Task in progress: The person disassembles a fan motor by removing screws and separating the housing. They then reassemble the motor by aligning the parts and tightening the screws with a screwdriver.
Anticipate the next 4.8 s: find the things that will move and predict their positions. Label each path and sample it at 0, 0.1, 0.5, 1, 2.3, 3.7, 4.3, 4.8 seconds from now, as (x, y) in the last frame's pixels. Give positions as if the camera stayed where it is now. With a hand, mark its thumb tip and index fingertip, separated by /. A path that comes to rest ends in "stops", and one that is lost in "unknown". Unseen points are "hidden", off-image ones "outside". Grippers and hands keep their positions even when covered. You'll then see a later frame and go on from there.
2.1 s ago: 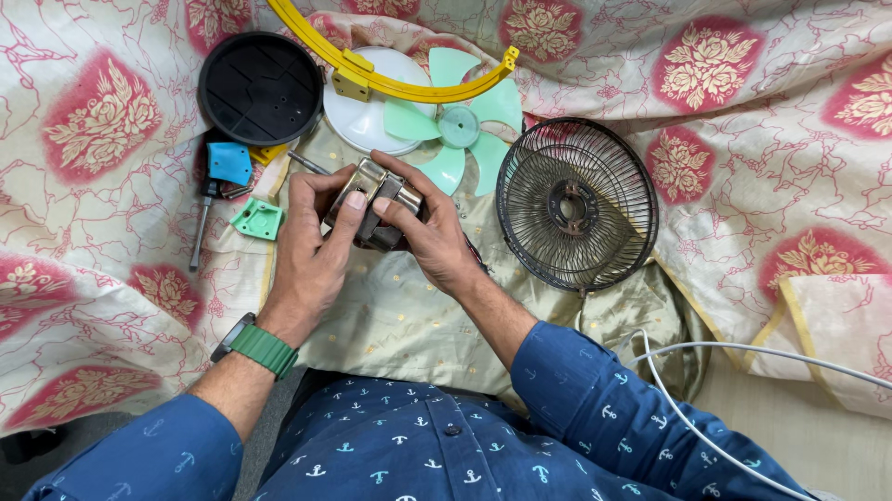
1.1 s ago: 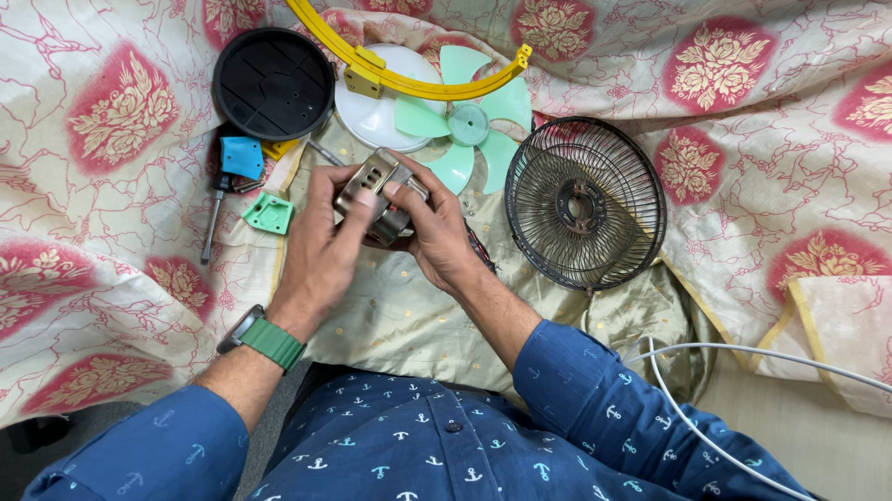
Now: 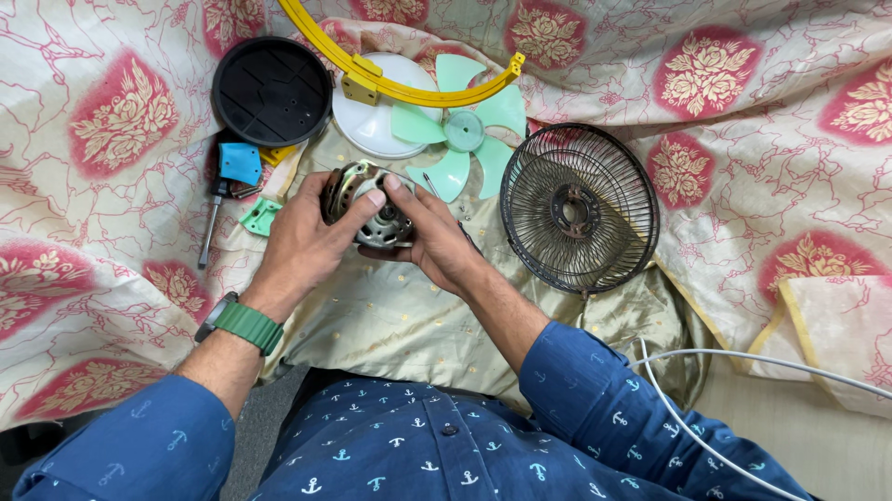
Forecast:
metal fan motor: (369, 206) (370, 203) (369, 224) (347, 208) (369, 223) (351, 198) (356, 209) (357, 206)
thin metal screw: hidden hidden hidden hidden (409, 229) (388, 212) (366, 223) (359, 225)
left hand: (378, 199)/(344, 183) (365, 190)/(349, 191) (367, 214)/(356, 201) (372, 237)/(319, 196) (384, 266)/(358, 203) (369, 227)/(327, 179) (373, 240)/(344, 191) (365, 242)/(346, 184)
right hand: (397, 179)/(371, 184) (394, 190)/(373, 183) (387, 222)/(381, 183) (450, 190)/(449, 177) (411, 231)/(417, 222) (394, 222)/(394, 212) (376, 234)/(373, 218) (372, 239)/(370, 227)

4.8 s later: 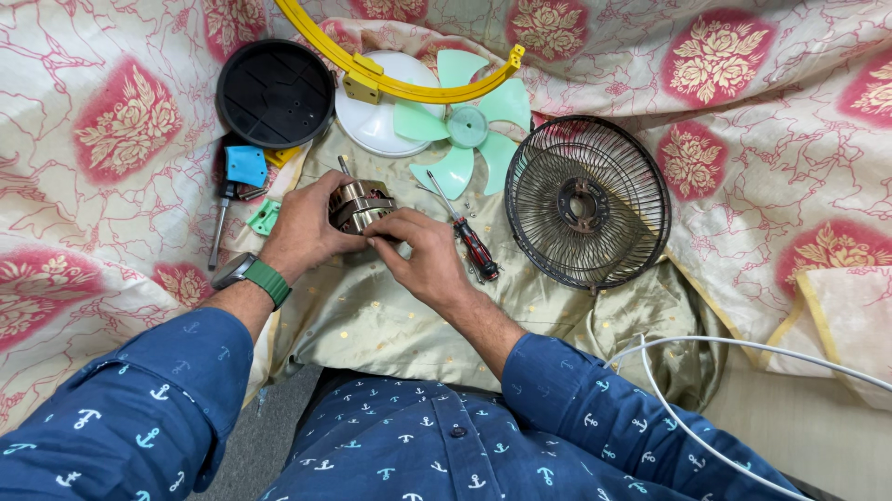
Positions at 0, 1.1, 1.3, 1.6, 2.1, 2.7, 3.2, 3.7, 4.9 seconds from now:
right hand: (374, 240)/(371, 228) (374, 236)/(369, 220) (372, 233)/(366, 218) (373, 230)/(368, 201) (366, 238)/(354, 204) (363, 240)/(352, 204) (361, 236)/(364, 223) (365, 238)/(365, 225) (359, 219)/(368, 200)

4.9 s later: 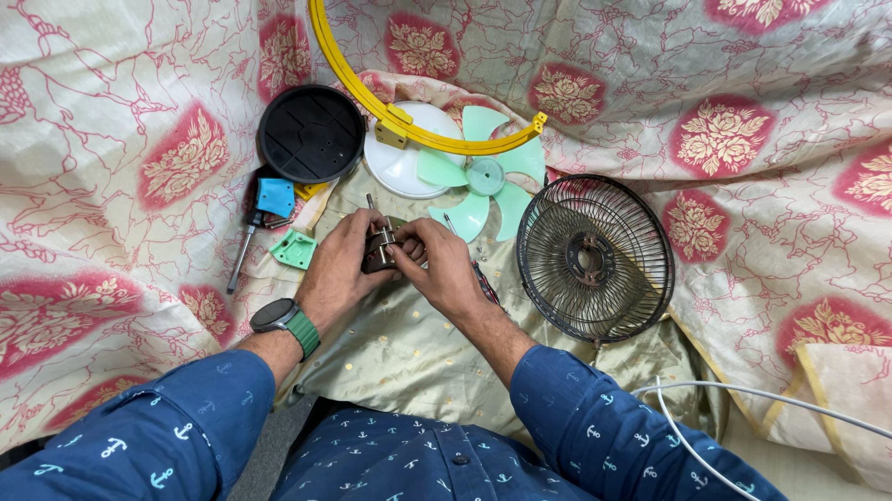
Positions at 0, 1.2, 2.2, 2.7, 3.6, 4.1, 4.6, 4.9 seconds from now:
left hand: (393, 274)/(376, 224) (384, 254)/(381, 220) (377, 247)/(385, 227) (376, 250)/(382, 229) stops
right hand: (393, 250)/(403, 234) (405, 258)/(403, 241) (431, 260)/(432, 286) (438, 252)/(431, 277) (440, 282)/(437, 273) (434, 282)/(438, 276) (434, 260)/(440, 257) (444, 254)/(443, 248)

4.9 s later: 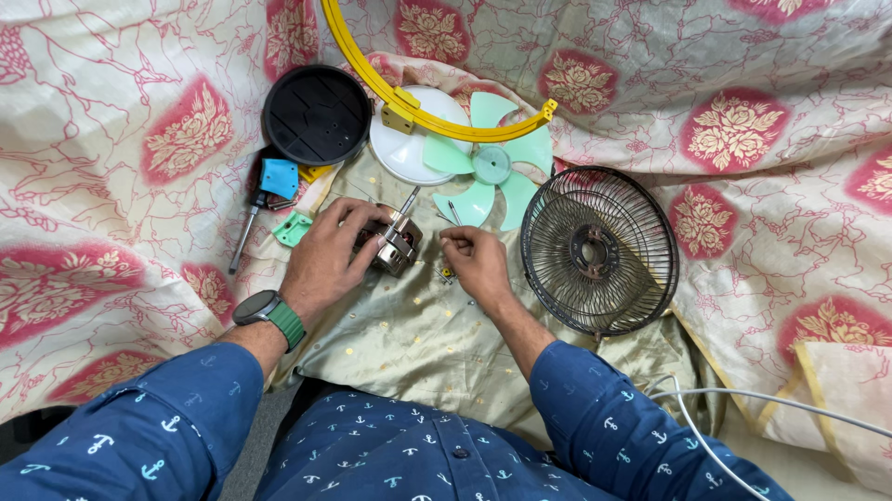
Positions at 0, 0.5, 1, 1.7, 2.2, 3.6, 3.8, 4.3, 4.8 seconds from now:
right hand: (446, 242)/(444, 236) (440, 216)/(439, 212) (396, 223)/(394, 212) (404, 228)/(403, 217) (407, 229)/(409, 221) stops

